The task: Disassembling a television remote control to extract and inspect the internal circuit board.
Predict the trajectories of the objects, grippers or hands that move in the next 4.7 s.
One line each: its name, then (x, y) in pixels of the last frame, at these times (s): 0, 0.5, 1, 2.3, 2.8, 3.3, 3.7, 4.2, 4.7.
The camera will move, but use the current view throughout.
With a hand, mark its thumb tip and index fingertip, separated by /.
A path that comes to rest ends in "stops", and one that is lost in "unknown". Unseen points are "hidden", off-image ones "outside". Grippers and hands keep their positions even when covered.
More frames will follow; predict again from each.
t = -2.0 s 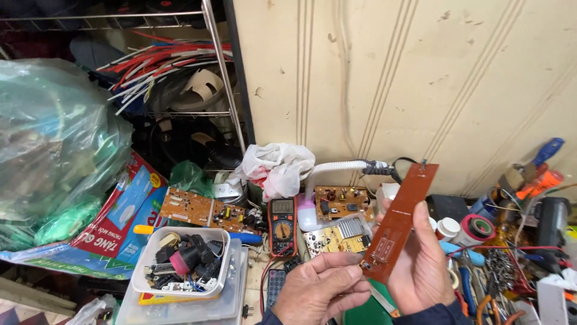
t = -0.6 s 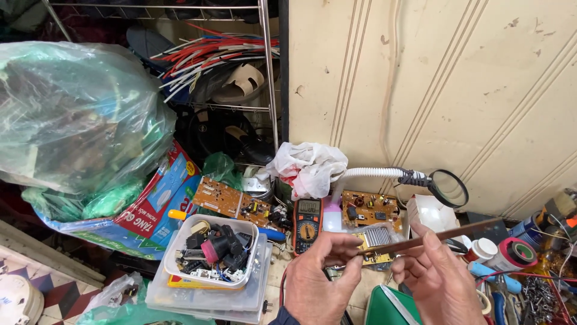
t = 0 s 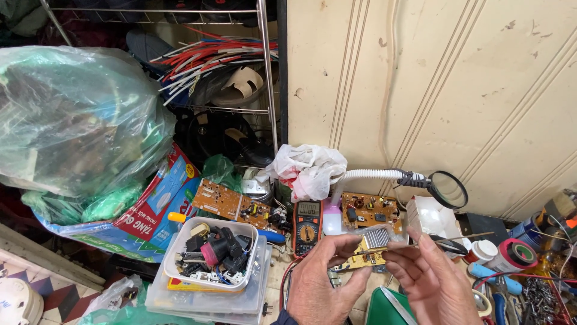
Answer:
long brown and green remote control circuit board: (422, 245) (396, 253) (406, 242) (414, 253) (425, 258) (430, 261) (431, 261) (423, 260) (405, 264)
left hand: (364, 270)/(360, 240) (370, 264)/(364, 253) (348, 247)/(343, 244) (357, 260)/(357, 241) (358, 269)/(349, 223) (362, 271)/(357, 222) (358, 269)/(353, 223) (337, 258)/(348, 238) (337, 259)/(337, 253)
right hand: (425, 238)/(408, 230) (406, 240)/(389, 238) (407, 243)/(401, 258) (421, 248)/(402, 240) (421, 263)/(413, 237) (428, 271)/(419, 240) (424, 268)/(420, 239) (415, 263)/(409, 240) (398, 264)/(392, 245)

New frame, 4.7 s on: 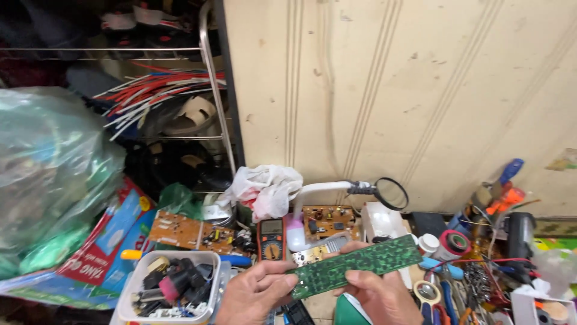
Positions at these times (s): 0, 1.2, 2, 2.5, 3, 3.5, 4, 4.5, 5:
long brown and green remote control circuit board: (354, 267) (346, 265) (329, 281) (315, 291) (317, 275) (320, 273) (304, 279) stops
left hand: (293, 272)/(295, 267) (297, 287)/(299, 281) (312, 304)/(304, 309) (315, 296)/(309, 297) (304, 284)/(316, 264) (312, 288)/(317, 261) (307, 296)/(301, 253) (305, 299)/(303, 254) (304, 300)/(304, 257)
right hand: (348, 268)/(343, 251) (358, 251)/(342, 257) (356, 252)/(350, 261) (342, 271)/(334, 271) (339, 277)/(335, 249) (352, 268)/(344, 238) (364, 254)/(354, 242) (366, 253)/(359, 247) (365, 254)/(357, 249)

